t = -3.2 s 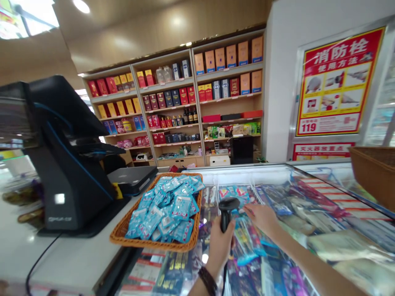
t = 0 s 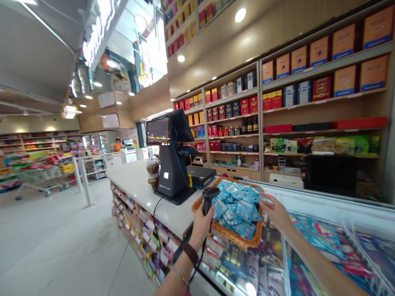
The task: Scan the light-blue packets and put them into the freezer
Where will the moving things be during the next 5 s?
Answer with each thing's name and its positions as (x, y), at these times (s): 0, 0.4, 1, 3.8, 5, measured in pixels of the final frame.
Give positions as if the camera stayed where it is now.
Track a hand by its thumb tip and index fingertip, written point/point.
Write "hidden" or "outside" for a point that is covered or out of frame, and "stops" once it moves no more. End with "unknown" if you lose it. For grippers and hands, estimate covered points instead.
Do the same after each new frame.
black and yellow barcode scanner: (209, 200) (272, 223) (315, 248) outside outside
light-blue packet: (265, 200) (333, 253) hidden hidden hidden
light-blue packet: hidden hidden hidden (279, 200) (300, 228)
left hand: (218, 203)/(213, 210) (284, 231)/(275, 238) (335, 262)/(322, 269) (284, 200)/(276, 197) (307, 234)/(301, 236)
right hand: (260, 201)/(259, 195) (341, 248)/(344, 260) (358, 240)/(363, 255) outside (376, 277)/outside

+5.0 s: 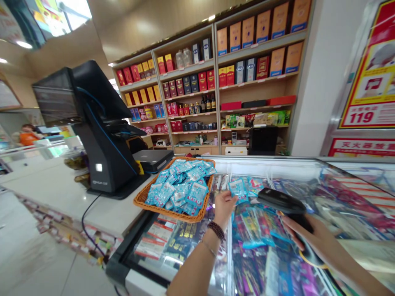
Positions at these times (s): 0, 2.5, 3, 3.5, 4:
black and yellow barcode scanner: (291, 210) (334, 200) (277, 202) (282, 202) (291, 202)
light-blue packet: hidden hidden (195, 195) (204, 188) (252, 197)
left hand: (242, 195)/(239, 197) (258, 190)/(262, 183) (200, 193)/(193, 179) (212, 189)/(209, 182) (256, 196)/(244, 186)
right hand: (281, 215)/(288, 231) (317, 196)/(316, 202) (266, 203)/(269, 211) (272, 202)/(274, 210) (278, 201)/(284, 214)

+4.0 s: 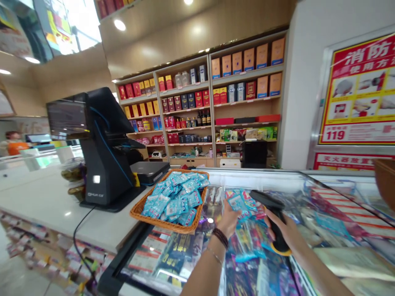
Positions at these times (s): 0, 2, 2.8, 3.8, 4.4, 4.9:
black and yellow barcode scanner: (273, 210) outside (264, 208) (270, 216) (265, 219) (293, 219)
light-blue packet: (239, 205) (339, 225) hidden (342, 230) stops
light-blue packet: hidden hidden (189, 184) (231, 200) (230, 200) (233, 199)
left hand: (245, 206)/(235, 196) (331, 228)/(324, 209) (192, 189)/(191, 183) (231, 199)/(227, 193) (230, 201)/(226, 194) (233, 198)/(230, 195)
right hand: (262, 209)/(268, 222) (392, 240)/outside (254, 211)/(257, 213) (261, 215)/(268, 230) (255, 221)/(268, 238) (281, 218)/(287, 229)

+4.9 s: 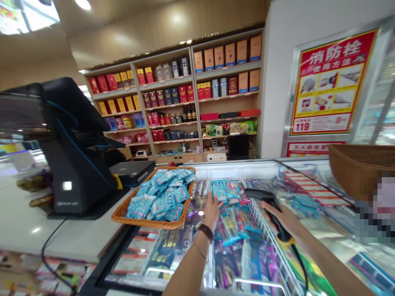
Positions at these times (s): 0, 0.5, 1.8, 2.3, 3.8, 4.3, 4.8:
black and yellow barcode scanner: (268, 201) (355, 204) (237, 197) (246, 198) (244, 201) (333, 205) (393, 215)
light-blue packet: hidden hidden (177, 191) (197, 176) (215, 190) (244, 193) hidden
right hand: (258, 202)/(263, 210) (336, 201)/(349, 216) (230, 197)/(233, 203) (238, 196)/(241, 201) (238, 203)/(247, 215) (318, 203)/(330, 219) (368, 211)/(383, 231)

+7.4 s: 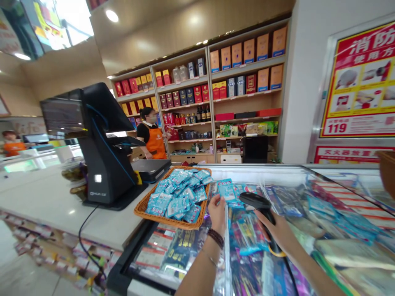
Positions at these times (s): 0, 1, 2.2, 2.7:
black and yellow barcode scanner: (261, 208) (272, 208) (344, 217) (253, 207)
light-blue packet: (225, 191) (234, 195) hidden hidden
left hand: (225, 195)/(222, 195) (232, 198)/(227, 198) (245, 196)/(244, 189) (220, 204)/(216, 193)
right hand: (254, 210)/(261, 225) (264, 209)/(271, 225) (326, 212)/(338, 227) (246, 207)/(252, 219)

